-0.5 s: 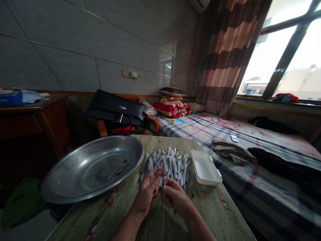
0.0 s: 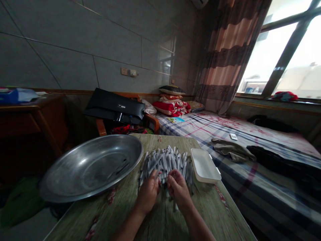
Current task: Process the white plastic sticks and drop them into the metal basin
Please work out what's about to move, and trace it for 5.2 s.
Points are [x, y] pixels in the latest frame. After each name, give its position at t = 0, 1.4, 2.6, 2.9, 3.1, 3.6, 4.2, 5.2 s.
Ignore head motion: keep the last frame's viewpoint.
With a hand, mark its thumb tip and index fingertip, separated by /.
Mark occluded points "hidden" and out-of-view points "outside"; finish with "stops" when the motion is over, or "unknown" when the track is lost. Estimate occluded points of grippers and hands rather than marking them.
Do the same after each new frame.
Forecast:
white plastic stick: [157, 176] [168, 180] [167, 182] [163, 195] [165, 195] [161, 201] [141, 204] [104, 157]
right hand: [167, 176]/[169, 177] [171, 174]/[171, 181] [176, 171]/[175, 177] [170, 180]/[167, 181] [171, 181]/[169, 175] [169, 177]/[171, 166] [175, 175]/[174, 168] [176, 174]/[176, 168]

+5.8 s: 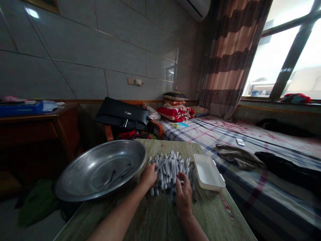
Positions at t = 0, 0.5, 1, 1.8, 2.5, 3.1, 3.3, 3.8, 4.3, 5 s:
white plastic stick: hidden [169, 185] [160, 183] [156, 181] [154, 180] [157, 181] [156, 180] stops
left hand: [157, 173]/[159, 170] [166, 186]/[167, 184] [166, 180]/[168, 182] [161, 179]/[163, 181] [160, 177]/[161, 179] [163, 179]/[163, 181] [161, 178]/[162, 181] [160, 178]/[161, 180] stops
right hand: [178, 179]/[179, 174] [181, 174]/[178, 176] [175, 178]/[173, 186] [170, 181]/[172, 189] [172, 179]/[170, 187] [173, 178]/[173, 191] [171, 179]/[171, 190] unknown

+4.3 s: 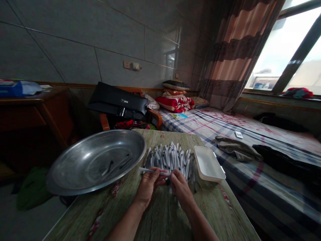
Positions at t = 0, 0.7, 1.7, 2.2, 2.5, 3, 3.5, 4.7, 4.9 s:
white plastic stick: [154, 172] [154, 172] [151, 172] [152, 172] [151, 177] [148, 168] [161, 178] [171, 181] [171, 181]
left hand: [160, 170]/[160, 171] [160, 171]/[159, 173] [156, 169]/[156, 171] [154, 169]/[157, 173] [147, 167]/[151, 169] [153, 169]/[155, 170] [163, 177]/[165, 179] [175, 183]/[178, 177] [175, 183]/[178, 178]
right hand: [171, 174]/[171, 178] [172, 171]/[172, 184] [167, 177]/[169, 179] [166, 177]/[168, 182] [166, 198]/[164, 200] [172, 185]/[173, 186] [169, 176]/[168, 179] [175, 172]/[174, 180] [175, 172]/[175, 180]

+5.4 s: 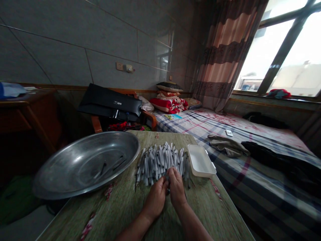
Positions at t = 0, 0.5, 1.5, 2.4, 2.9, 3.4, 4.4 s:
white plastic stick: [167, 179] [169, 179] [166, 178] [160, 188] [147, 180] [103, 165] [106, 172]
left hand: [170, 180]/[173, 177] [172, 179]/[174, 183] [166, 180]/[168, 188] [162, 174]/[165, 173] [150, 167]/[150, 163] [114, 151]/[112, 150] [141, 164]/[144, 158]
right hand: [170, 169]/[169, 177] [172, 168]/[170, 176] [176, 165]/[175, 173] [163, 180]/[158, 180] [172, 174]/[167, 172] stops

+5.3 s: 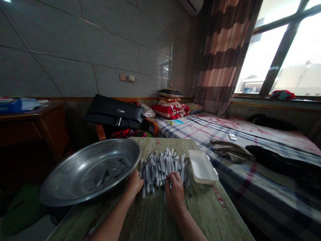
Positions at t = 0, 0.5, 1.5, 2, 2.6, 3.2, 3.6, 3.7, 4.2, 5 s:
white plastic stick: [141, 171] [144, 172] [155, 194] [162, 200] [158, 209] [168, 202] [157, 208] [157, 196] [148, 182] [148, 185]
left hand: [140, 179]/[141, 176] [140, 181]/[142, 186] [158, 181]/[160, 187] [163, 186]/[163, 182] [162, 188]/[162, 194] [171, 197]/[173, 194] [157, 185]/[159, 184] [153, 183]/[154, 182] [145, 181]/[145, 177] [153, 183]/[153, 183]
right hand: [169, 181]/[165, 182] [165, 181]/[162, 182] [165, 176]/[159, 179] [163, 180]/[157, 188] [163, 180]/[156, 188] [173, 172]/[171, 178] [169, 180]/[169, 179] [167, 183]/[168, 183] [165, 177]/[163, 191] [164, 181]/[165, 189]

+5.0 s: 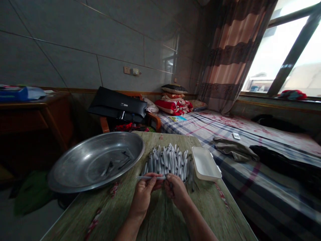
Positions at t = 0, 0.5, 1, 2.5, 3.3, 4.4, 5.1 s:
white plastic stick: [151, 178] [153, 178] [153, 178] [147, 177] [145, 183] [147, 186] [153, 189]
left hand: [157, 176]/[157, 176] [156, 176]/[156, 176] [155, 176]/[156, 176] [149, 175]/[151, 175] [152, 177]/[152, 173] [154, 179]/[154, 179] [156, 183]/[157, 181]
right hand: [167, 175]/[168, 183] [167, 174]/[166, 178] [168, 172]/[166, 181] [166, 175]/[165, 182] [163, 178]/[162, 184] [163, 178]/[162, 176] [168, 176]/[164, 170]

